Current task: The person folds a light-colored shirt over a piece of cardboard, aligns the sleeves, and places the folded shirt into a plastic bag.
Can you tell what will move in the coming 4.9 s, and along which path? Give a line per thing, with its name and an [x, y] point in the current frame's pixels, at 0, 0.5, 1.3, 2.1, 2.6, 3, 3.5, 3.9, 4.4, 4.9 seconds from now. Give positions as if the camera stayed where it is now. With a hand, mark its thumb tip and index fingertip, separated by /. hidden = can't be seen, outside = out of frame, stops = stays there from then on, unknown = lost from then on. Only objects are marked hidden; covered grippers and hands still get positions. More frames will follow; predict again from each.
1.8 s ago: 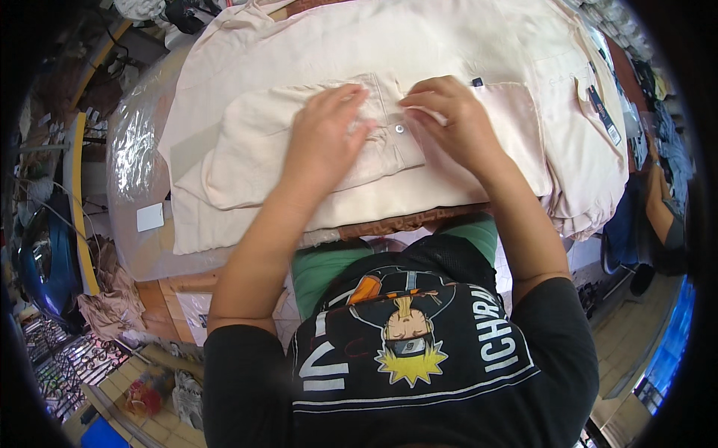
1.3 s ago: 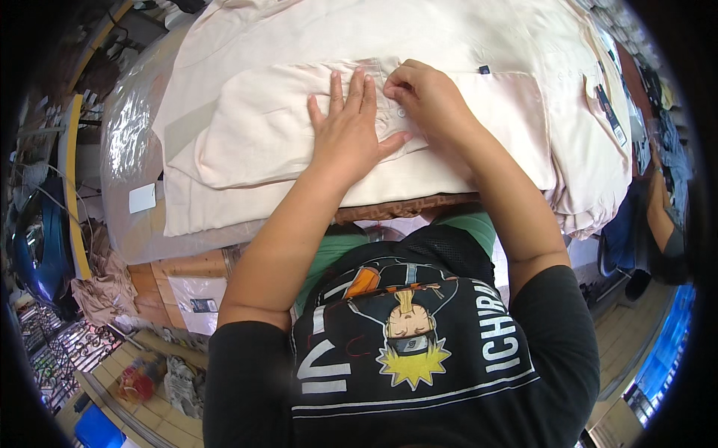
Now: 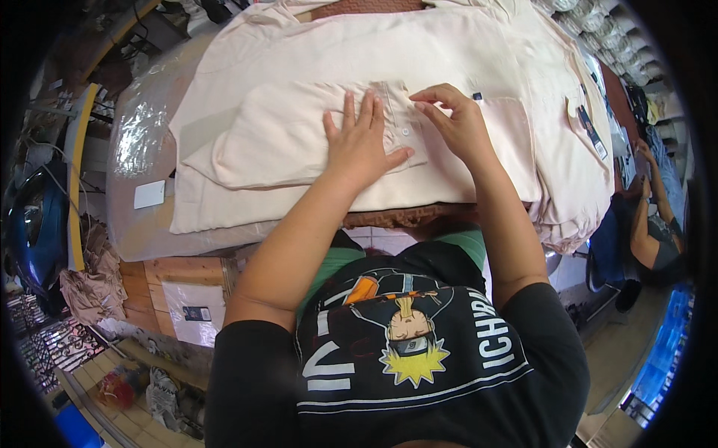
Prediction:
left hand: [407, 153]/[373, 99] [406, 153]/[373, 98] outside [385, 140]/[365, 101] [393, 147]/[361, 102] [393, 147]/[361, 102] unknown
right hand: [419, 106]/[417, 100] [418, 149]/[419, 142] [548, 222]/[553, 206] [391, 130]/[385, 125] [398, 115]/[394, 111] [388, 125]/[385, 122] [400, 119]/[398, 117] [402, 132]/[401, 126] [423, 135]/[421, 132] [581, 207]/[553, 221]

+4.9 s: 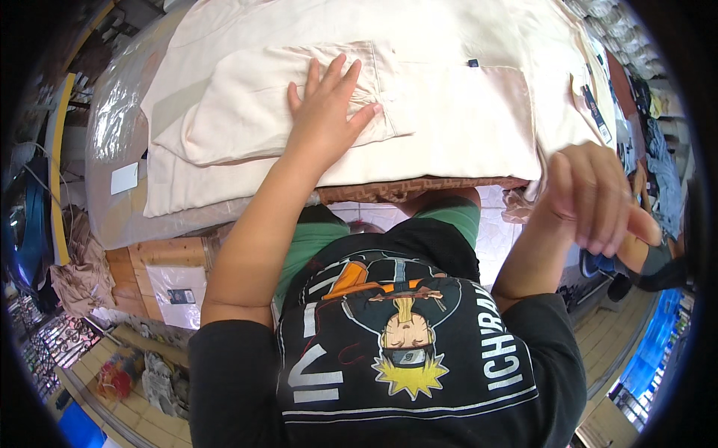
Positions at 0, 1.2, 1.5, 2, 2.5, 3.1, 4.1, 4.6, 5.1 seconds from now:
cream long-sleeved shirt: [342, 87] [345, 80] [351, 81] [365, 70] [341, 79] [268, 84] [326, 108] [364, 106] [393, 103]
left hand: [373, 107]/[354, 67] outside outside [272, 24]/[275, 24] outside unknown
right hand: [592, 192]/[558, 205] [413, 125]/[407, 112] [416, 128]/[413, 120] [477, 33]/[478, 24] outside outside [528, 147]/[521, 135] [509, 94]/[507, 77] [532, 76]/[531, 66]

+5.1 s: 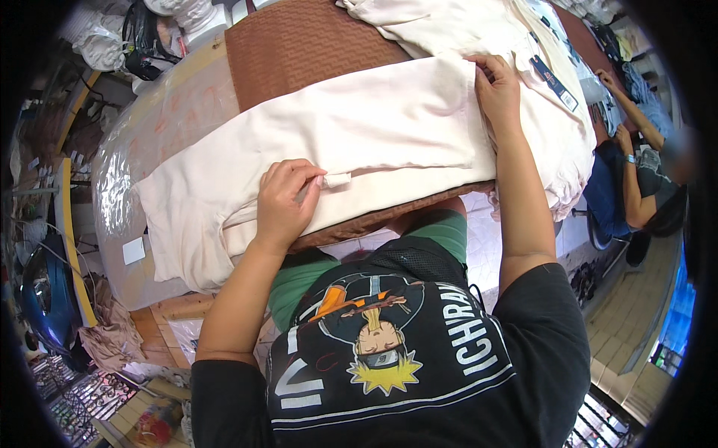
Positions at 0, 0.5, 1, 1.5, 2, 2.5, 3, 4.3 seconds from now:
cream long-sleeved shirt: [325, 151] [328, 150] [339, 145] [374, 134] [374, 134] [321, 154] [314, 159] [321, 151]
left hand: [321, 183]/[321, 176] [401, 171]/[399, 132] [417, 124]/[406, 98] [414, 11]/[400, 8] [393, 33]/[381, 24] [372, 167]/[372, 146] [402, 141]/[401, 131] [406, 122]/[392, 89]
right hand: [474, 68]/[469, 59] [478, 64]/[481, 58] [485, 111]/[493, 99] [506, 164]/[511, 130] [495, 162]/[508, 122] [440, 89]/[444, 83] [458, 68]/[459, 72] [450, 66]/[464, 59]

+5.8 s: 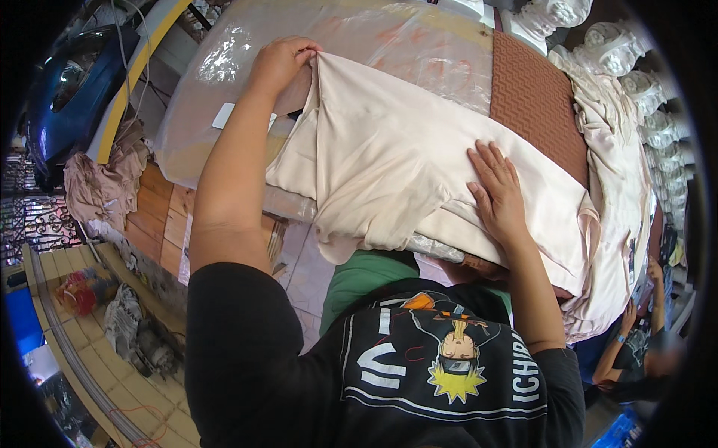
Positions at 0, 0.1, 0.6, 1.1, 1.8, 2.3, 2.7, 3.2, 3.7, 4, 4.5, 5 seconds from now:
cream long-sleeved shirt: [426, 162] [426, 165] [433, 177] [443, 196] [451, 220] [476, 245] [466, 247] [498, 194] [495, 199] [498, 202] [486, 194] [502, 205]
left hand: [314, 54]/[317, 49] [314, 56]/[316, 51] [303, 238]/[300, 225] [327, 265]/[326, 257] [356, 292]/[343, 266] [323, 270]/[339, 258] [322, 202]/[335, 172] [554, 95]/[573, 73] [420, 187]/[427, 162] [466, 166]/[473, 139] [509, 217]/[521, 170] [579, 210]/[588, 190]
right hand: [470, 184]/[472, 152] [471, 184]/[473, 152] [445, 261]/[440, 240] [366, 321]/[362, 279] [363, 282]/[355, 257] [406, 295]/[395, 287] [514, 242]/[515, 221] [562, 205]/[566, 186] [538, 217]/[534, 222] [557, 218]/[556, 216] [561, 216]/[562, 206] [589, 274]/[591, 273]

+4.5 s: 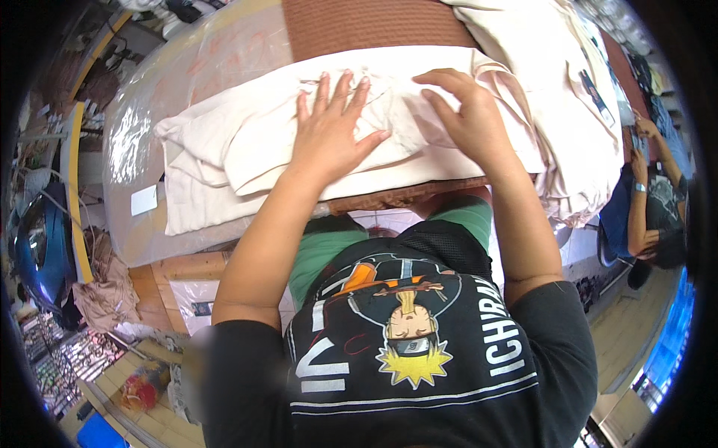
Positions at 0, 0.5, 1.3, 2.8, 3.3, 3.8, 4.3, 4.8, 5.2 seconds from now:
cream long-sleeved shirt: [342, 129] [374, 126] [384, 124] [355, 120] [357, 124] [363, 116] [346, 120] [346, 120] [354, 121]
left hand: [383, 133]/[362, 81] [457, 72]/[455, 44] [468, 46]/[475, 45] [426, 128]/[406, 134] [404, 65]/[384, 61] [406, 37]/[391, 39] [380, 59]/[376, 43] [420, 127]/[410, 101] [416, 96]/[408, 73]
right hand: [428, 94]/[423, 82] [540, 137]/[546, 135] [524, 151]/[532, 150] [483, 171]/[488, 160] [465, 183]/[468, 164] [459, 164]/[466, 155] [445, 192]/[448, 177] [458, 170]/[461, 160] [473, 123]/[476, 116]

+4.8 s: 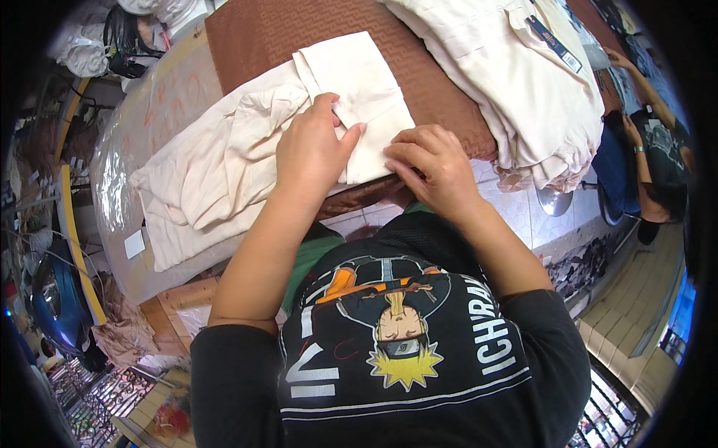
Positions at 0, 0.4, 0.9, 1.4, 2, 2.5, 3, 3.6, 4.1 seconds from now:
cream long-sleeved shirt: [275, 140] [285, 138] [287, 133] [289, 132] [276, 147] [275, 145] [270, 148] [249, 156] [246, 155]
left hand: [352, 127]/[336, 103] [340, 97]/[328, 75] [358, 35]/[342, 32] [352, 39]/[344, 24] [349, 185]/[352, 164] [292, 150]/[293, 139] [332, 155]/[323, 142] [331, 164]/[328, 161] [311, 243]/[316, 234]
right hand: [396, 163]/[397, 152] [411, 108]/[412, 99] [406, 102]/[407, 97] [424, 115]/[433, 114] [424, 141]/[435, 146] [428, 139]/[438, 145] [376, 145]/[380, 140] [379, 146]/[382, 141] [382, 144]/[385, 139]

